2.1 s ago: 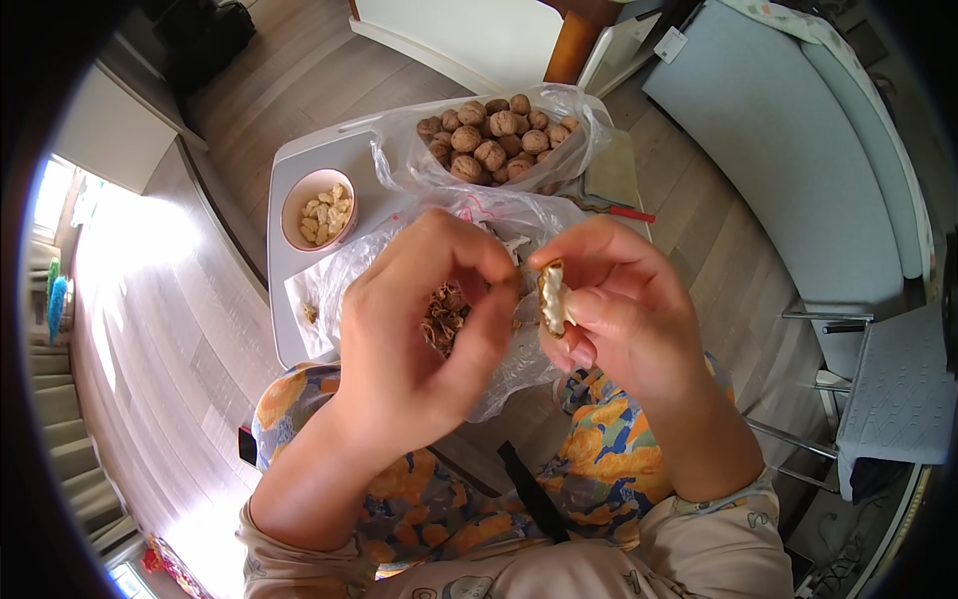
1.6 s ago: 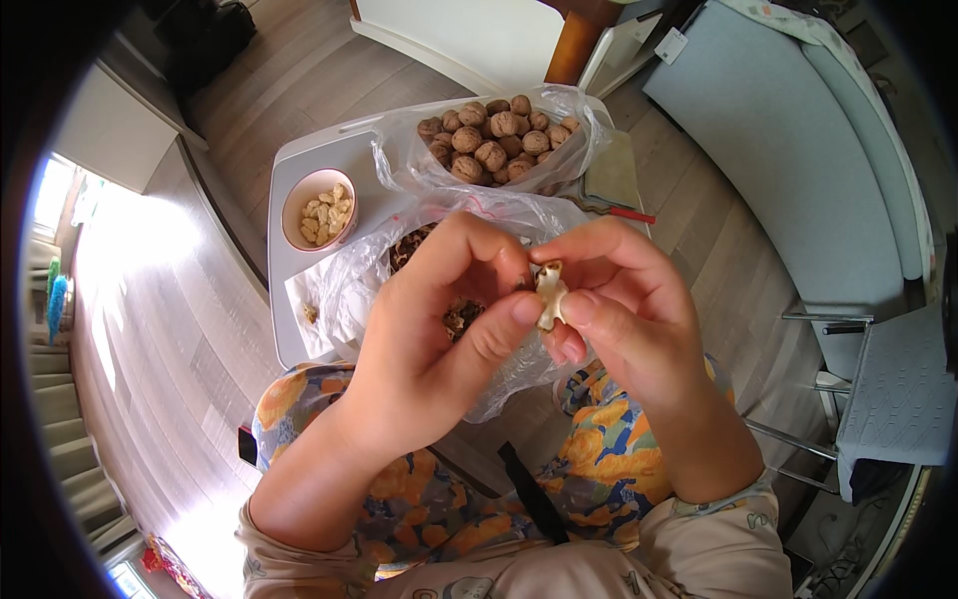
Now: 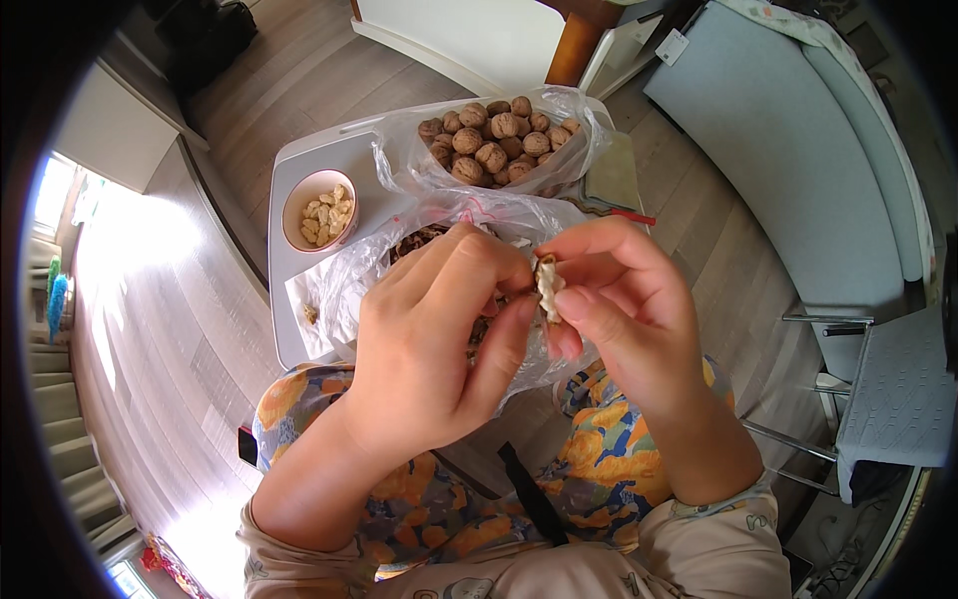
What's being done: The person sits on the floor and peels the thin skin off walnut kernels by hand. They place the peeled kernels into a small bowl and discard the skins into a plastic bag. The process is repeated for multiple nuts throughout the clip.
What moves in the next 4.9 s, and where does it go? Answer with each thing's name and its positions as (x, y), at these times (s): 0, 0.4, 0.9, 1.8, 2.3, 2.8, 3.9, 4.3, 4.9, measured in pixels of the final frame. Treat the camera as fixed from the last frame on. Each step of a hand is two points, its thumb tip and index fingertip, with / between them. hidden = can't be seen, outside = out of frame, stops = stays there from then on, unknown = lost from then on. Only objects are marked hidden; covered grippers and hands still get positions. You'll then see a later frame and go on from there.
partly peeled white walnut kernel: (548, 288) (548, 285) (552, 285) (541, 295) (570, 293) (553, 293) (555, 288) (547, 293) (548, 296)
left hand: (516, 302)/(512, 287) (514, 295)/(511, 286) (509, 294)/(505, 285) (502, 303)/(496, 298) (498, 289)/(483, 284) (506, 275)/(502, 273) (512, 282)/(506, 263) (496, 275)/(499, 262) (499, 279)/(501, 270)
right hand: (568, 300)/(552, 252) (559, 297)/(554, 248) (564, 295)/(550, 254) (558, 309)/(543, 265) (603, 284)/(551, 268) (568, 295)/(561, 264) (572, 298)/(563, 259) (554, 319)/(548, 270) (536, 322)/(554, 279)

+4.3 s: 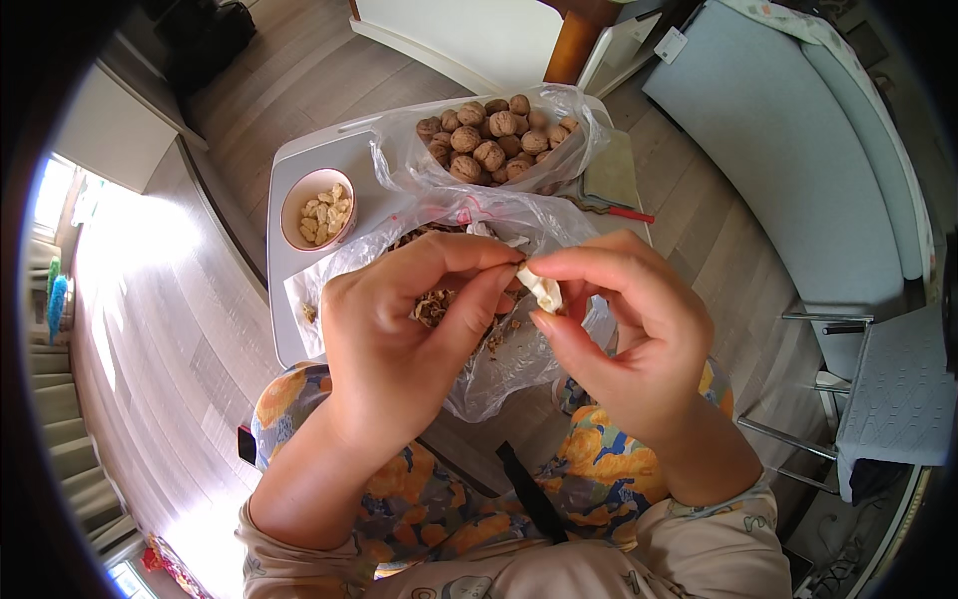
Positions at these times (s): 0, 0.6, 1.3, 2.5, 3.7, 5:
partly peeled white walnut kernel: (540, 289) (541, 291) (551, 293) (563, 278) (557, 286) (540, 289)
left hand: (489, 272)/(492, 258) (492, 275)/(493, 266) (506, 275)/(504, 251) (509, 265)/(485, 271) (505, 284)/(503, 273) (491, 289)/(486, 287)
right hand: (548, 315)/(541, 266) (529, 318)/(547, 275) (578, 325)/(550, 262) (571, 290)/(562, 251) (578, 298)/(555, 256) (563, 296)/(544, 263)

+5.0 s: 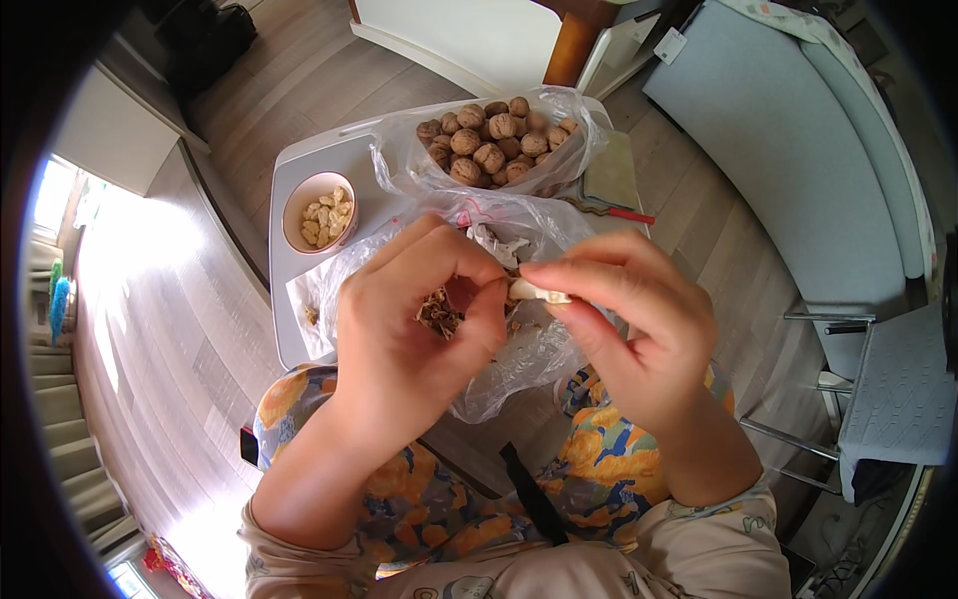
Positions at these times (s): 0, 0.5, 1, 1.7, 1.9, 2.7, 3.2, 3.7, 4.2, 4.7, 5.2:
partly peeled white walnut kernel: (537, 292) (571, 276) (562, 272) (555, 279) (551, 281) (547, 294) (548, 297) (565, 284) (557, 282) (563, 283) (550, 279)
left hand: (488, 292)/(483, 290) (507, 289)/(497, 286) (508, 288)/(499, 277) (502, 294)/(495, 281) (502, 294)/(496, 264) (499, 300)/(501, 284) (500, 299)/(507, 285) (512, 311)/(483, 309) (503, 299)/(505, 291) (505, 298)/(500, 304) (499, 283)/(491, 260)
right hand: (561, 299)/(541, 266) (609, 281)/(552, 234) (572, 295)/(562, 246) (566, 295)/(549, 251) (577, 288)/(537, 256) (577, 285)/(524, 269) (578, 292)/(530, 277) (589, 295)/(549, 255) (568, 298)/(550, 253) (593, 294)/(551, 253) (590, 283)/(546, 265)

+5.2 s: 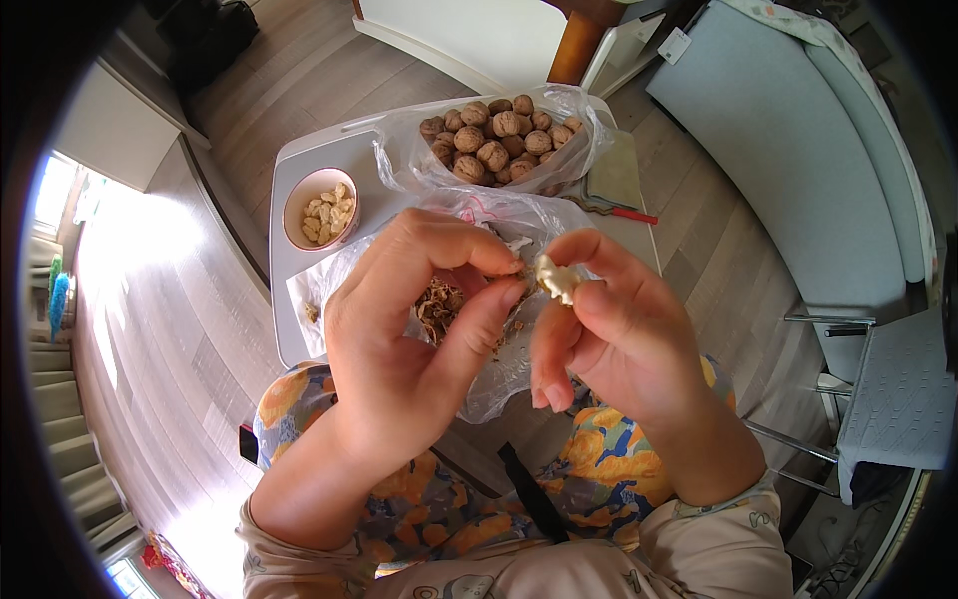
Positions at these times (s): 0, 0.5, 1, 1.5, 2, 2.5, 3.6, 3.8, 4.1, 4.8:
partly peeled white walnut kernel: (557, 280) (558, 290) (554, 292) (564, 280) (550, 298) (559, 293) (553, 297) (557, 292) (563, 291) (545, 293)
left hand: (506, 283)/(498, 260) (508, 294)/(503, 278) (506, 297)/(495, 286) (495, 307)/(489, 292) (523, 304)/(510, 282) (533, 318)/(513, 302) (506, 303)/(508, 294) (504, 301)/(507, 300) (492, 296)/(479, 309) (502, 296)/(496, 287)
right hand: (597, 284)/(553, 265) (572, 306)/(559, 256) (565, 308)/(557, 261) (610, 280)/(552, 270) (574, 308)/(535, 282) (588, 299)/(538, 273) (558, 318)/(556, 269) (573, 316)/(549, 269) (593, 306)/(538, 261) (564, 315)/(532, 262)

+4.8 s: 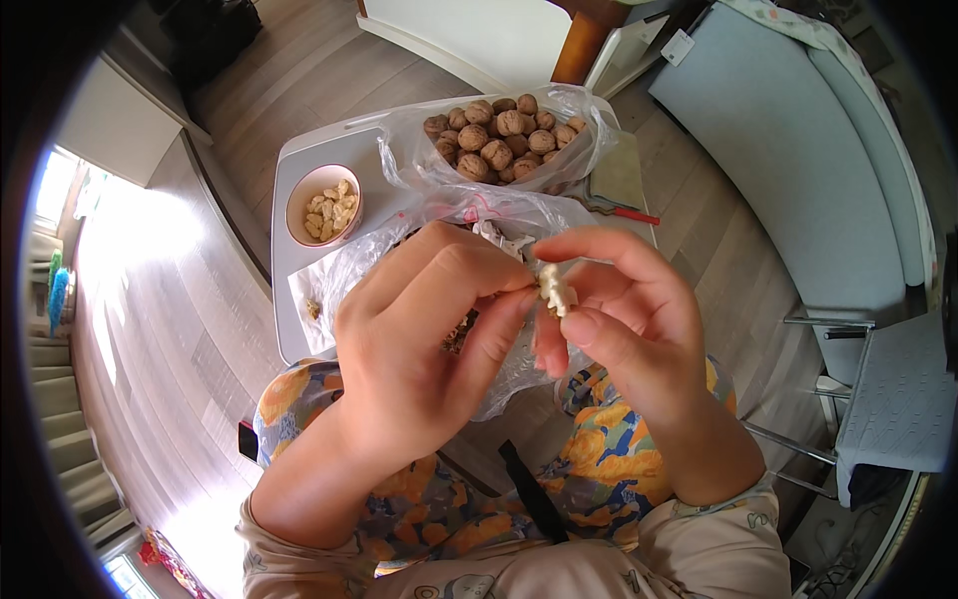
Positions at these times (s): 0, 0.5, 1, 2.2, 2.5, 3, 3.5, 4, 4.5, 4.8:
left hand: (510, 292)/(506, 282) (518, 305)/(515, 302) (512, 287)/(517, 274) (517, 291)/(526, 282) (505, 290)/(513, 278) (507, 300)/(499, 307) (496, 291)/(498, 284) (510, 294)/(515, 276) stops
right hand: (572, 310)/(541, 259) (589, 293)/(540, 240) (578, 313)/(549, 241) (544, 329)/(541, 261) (547, 324)/(541, 261) (575, 325)/(545, 247) (622, 282)/(515, 245) (606, 307)/(524, 248) (592, 304)/(529, 249) (594, 304)/(530, 251)

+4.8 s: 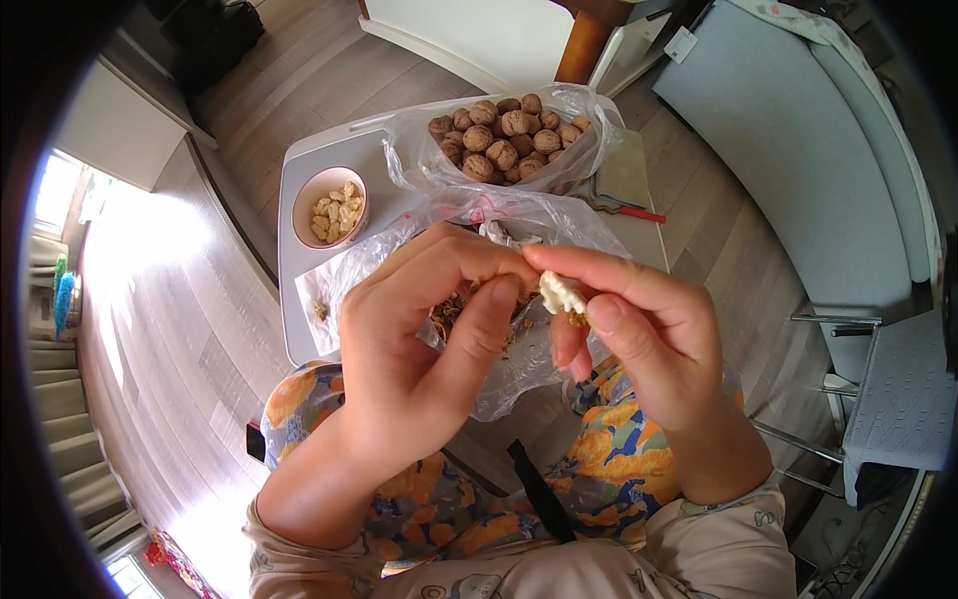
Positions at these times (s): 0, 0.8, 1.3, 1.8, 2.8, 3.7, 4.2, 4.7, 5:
partly peeled white walnut kernel: (563, 298) (574, 294) (588, 284) (585, 283) (589, 286) (579, 309) (587, 308) stops
left hand: (509, 292)/(517, 278) (495, 280)/(478, 292) (519, 275)/(509, 285) (537, 299)/(516, 293) (527, 304)/(505, 324) (537, 304)/(532, 290) (549, 312)/(541, 294) (539, 310)/(538, 292) (538, 310)/(539, 288)
right hand: (600, 303)/(536, 250) (614, 279)/(532, 244) (624, 258)/(572, 229) (607, 267)/(593, 236) (618, 271)/(595, 279) (603, 293)/(581, 286) (617, 289)/(591, 291) (615, 288)/(587, 293) (616, 290)/(594, 289)

